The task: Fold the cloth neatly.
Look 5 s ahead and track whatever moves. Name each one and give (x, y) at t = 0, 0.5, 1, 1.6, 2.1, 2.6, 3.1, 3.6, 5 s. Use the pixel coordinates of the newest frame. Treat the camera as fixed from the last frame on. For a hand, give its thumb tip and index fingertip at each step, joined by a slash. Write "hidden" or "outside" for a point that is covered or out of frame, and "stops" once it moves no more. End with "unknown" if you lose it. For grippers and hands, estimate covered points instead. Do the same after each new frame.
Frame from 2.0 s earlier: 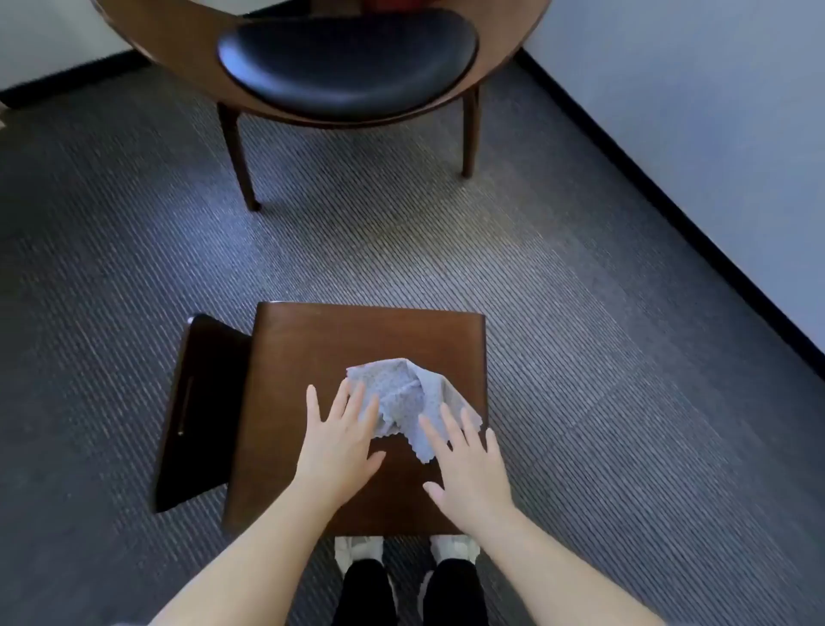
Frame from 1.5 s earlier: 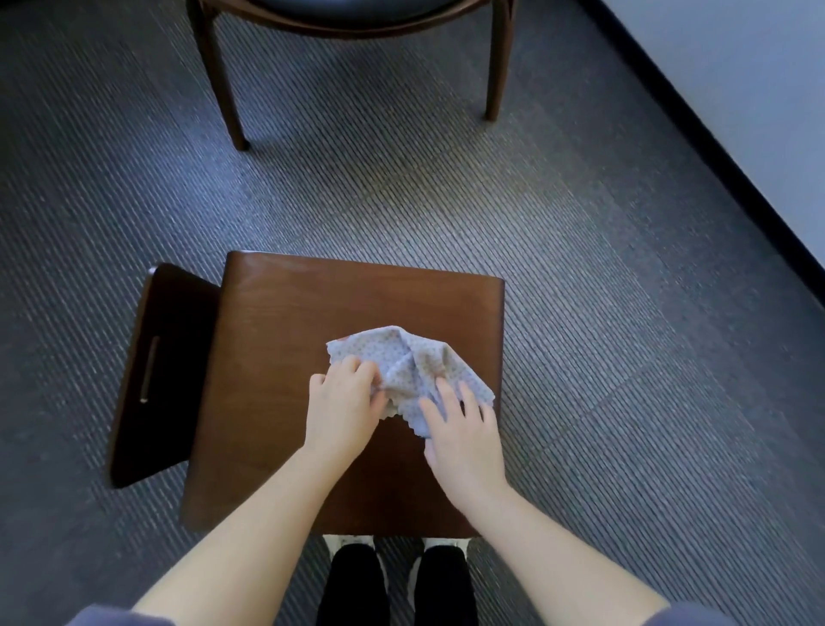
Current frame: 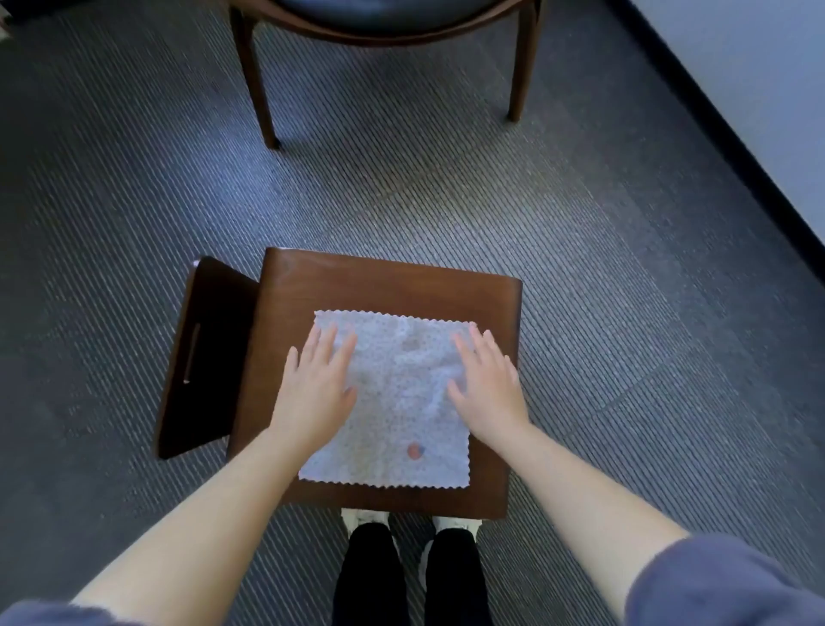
light blue patterned cloth: (389, 399) (395, 381) (395, 373) (395, 373) (396, 375) (394, 389) (394, 389) (396, 380) (390, 379)
left hand: (351, 383)/(347, 333) (392, 355)/(382, 311) (380, 399)/(364, 352) (359, 448)/(345, 397) (339, 462)/(329, 423) (321, 454)/(324, 459) (322, 386)/(319, 394) (325, 345)/(322, 360) (353, 385)/(337, 337)
right hand: (453, 375)/(457, 330) (411, 351)/(415, 312) (403, 387)/(404, 344) (439, 441)/(440, 395) (453, 459)/(450, 415) (475, 449)/(461, 442) (463, 381)/(467, 391) (467, 349)/(464, 355) (421, 376)/(438, 332)

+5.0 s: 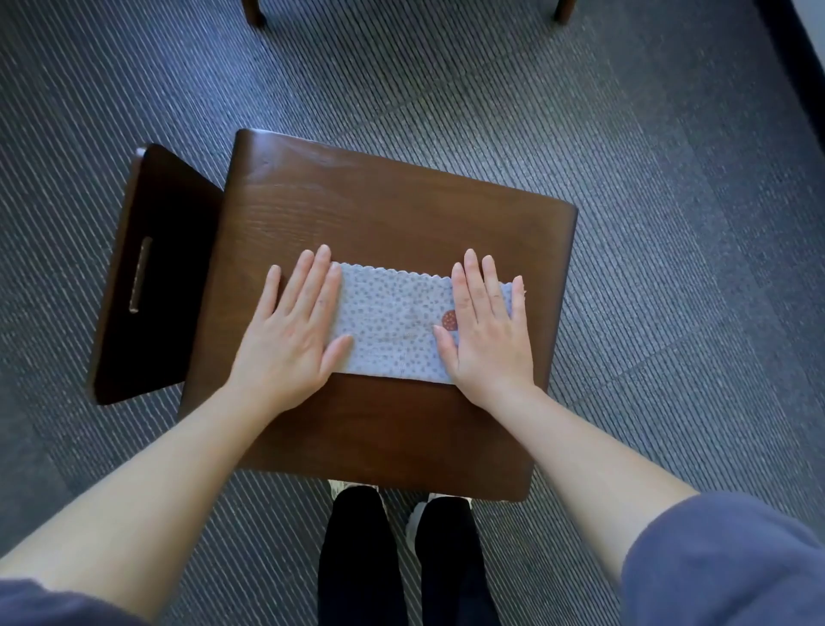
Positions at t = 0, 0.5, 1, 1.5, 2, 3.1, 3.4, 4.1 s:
light blue patterned cloth: (400, 323) (403, 322) (411, 322) (406, 305) (400, 318) (399, 325) (400, 324) (374, 335)
left hand: (350, 327)/(332, 263) (347, 325)/(327, 261) (347, 325)/(327, 260) (336, 261)/(301, 187) (387, 305)/(372, 229) (385, 386)/(369, 317) (367, 423)/(366, 368) (351, 424)/(343, 421)
right hand: (439, 322)/(464, 268) (360, 327)/(373, 266) (451, 330)/(467, 275) (478, 313)/(470, 287) (424, 334)/(438, 274) (411, 376)/(421, 314) (432, 409)/(428, 354) (442, 419)/(434, 412)

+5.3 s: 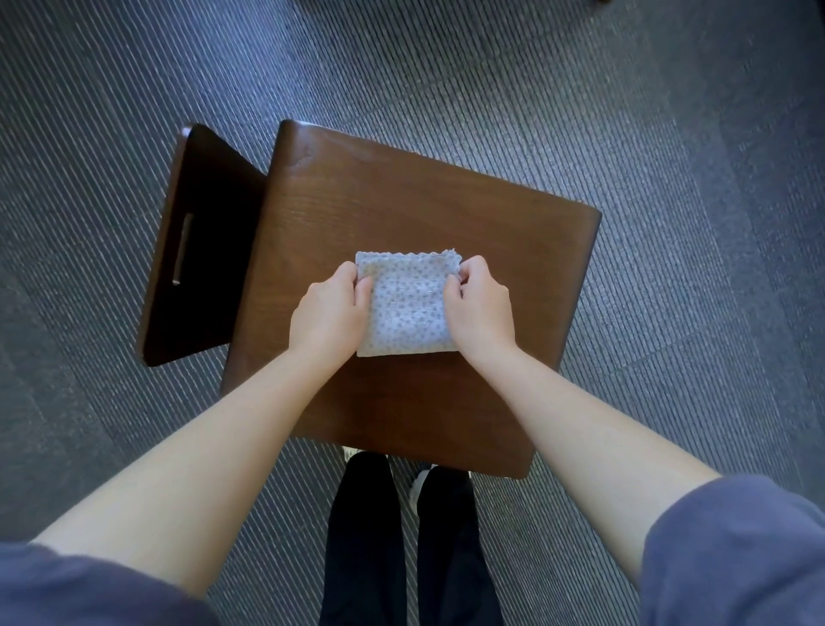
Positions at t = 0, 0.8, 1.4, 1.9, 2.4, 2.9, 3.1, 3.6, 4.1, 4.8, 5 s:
left hand: (363, 272)/(356, 296) (371, 254)/(357, 281) (399, 348)/(402, 284) (368, 350)/(358, 341) (356, 298)/(352, 253) (404, 295)/(389, 240) stops
right hand: (458, 275)/(456, 284) (410, 265)/(431, 264) (401, 269)/(431, 262) (401, 268)/(433, 263) (404, 268)/(431, 266) (502, 317)/(478, 314) (491, 343)/(473, 342) (445, 326)/(438, 349) (435, 317)/(426, 346) (448, 343)/(452, 366) (437, 339)/(439, 361)

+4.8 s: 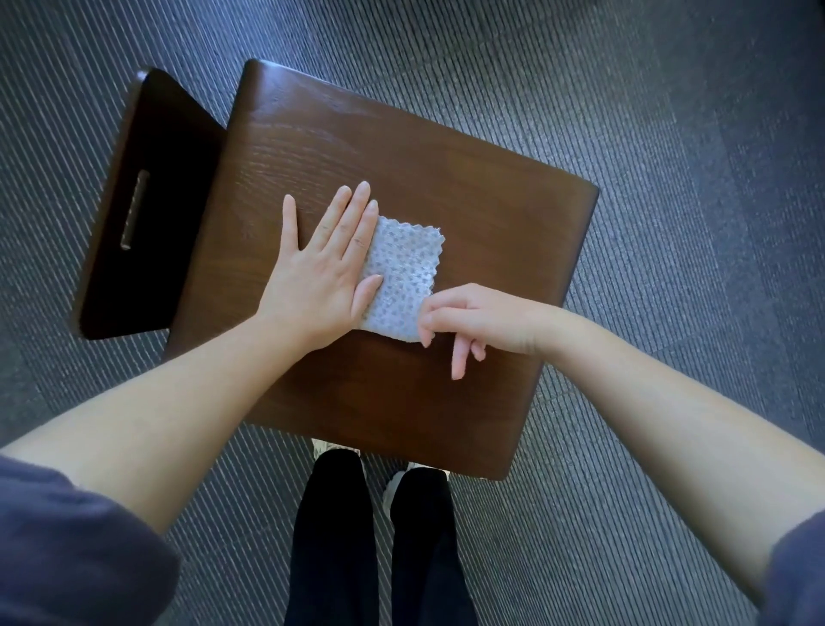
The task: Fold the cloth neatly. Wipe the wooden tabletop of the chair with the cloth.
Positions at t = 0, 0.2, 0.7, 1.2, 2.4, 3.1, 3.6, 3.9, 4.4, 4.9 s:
light blue patterned cloth: (392, 278) (393, 277) (390, 278) (402, 292) (413, 288) (409, 294) (556, 211) (823, 146) outside outside
left hand: (381, 266)/(367, 200) (381, 266)/(367, 200) (378, 279)/(354, 198) (353, 274)/(320, 202) (385, 290)/(371, 212) (385, 242)/(345, 198) (484, 206)/(509, 99) (750, 104)/(749, 82) outside unknown
right hand: (422, 319)/(425, 345) (409, 314)/(410, 339) (436, 266)/(432, 273) (436, 281)/(430, 249) (437, 296)/(459, 239) (485, 267)/(504, 241) (632, 238)/(647, 140) outside outside outside

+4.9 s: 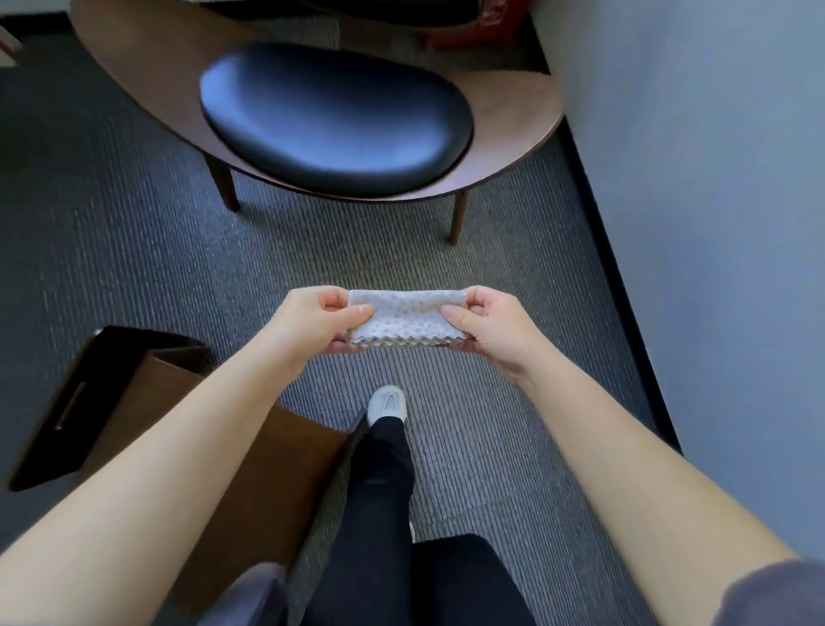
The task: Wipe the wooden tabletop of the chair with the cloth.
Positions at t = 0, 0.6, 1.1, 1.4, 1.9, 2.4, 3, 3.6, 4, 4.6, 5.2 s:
light blue patterned cloth: (407, 318) (365, 111) (301, 7) (229, 0) (235, 22) (294, 17) (288, 39) (293, 39) (236, 22) outside outside
left hand: (370, 309)/(363, 318) (340, 85)/(341, 64) outside outside (146, 34)/(145, 12) (254, 59)/(240, 35) (255, 61)/(246, 46) (254, 61)/(246, 50) (214, 61)/(212, 54) (122, 42)/(121, 21) outside
right hand: (441, 311)/(441, 308) (358, 103)/(349, 117) outside/(284, 44) outside (240, 13)/(237, 6) (308, 17)/(300, 13) (301, 37)/(298, 48) (305, 38)/(298, 45) (254, 19)/(247, 25) outside/(174, 5) outside

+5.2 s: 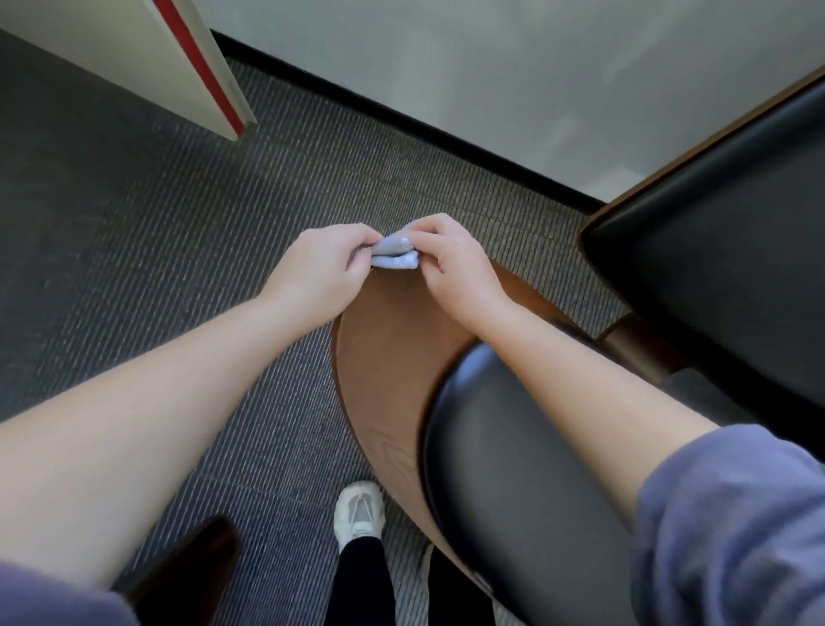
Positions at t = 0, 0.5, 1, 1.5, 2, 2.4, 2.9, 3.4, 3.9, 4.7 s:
light blue patterned cloth: (394, 250) (391, 259) (354, 298) (344, 387) (398, 486) (429, 527) (457, 557) (466, 569) (460, 605) (431, 502)
left hand: (364, 243)/(385, 242) (370, 266)/(357, 267) (336, 334)/(327, 338) (346, 427)/(344, 436) (410, 517)/(407, 533) (447, 558)/(445, 574) (478, 590)/(480, 602) (494, 606)/(489, 608) (461, 622)/(467, 607) (369, 526)/(421, 493)
right hand: (421, 256)/(389, 245) (420, 264)/(390, 242) (375, 308)/(344, 297) (376, 402)/(349, 400) (421, 490)/(402, 501) (453, 523)/(436, 543) (478, 555)/(467, 572) (491, 569)/(480, 588) (483, 591)/(465, 599) (461, 523)/(452, 515)

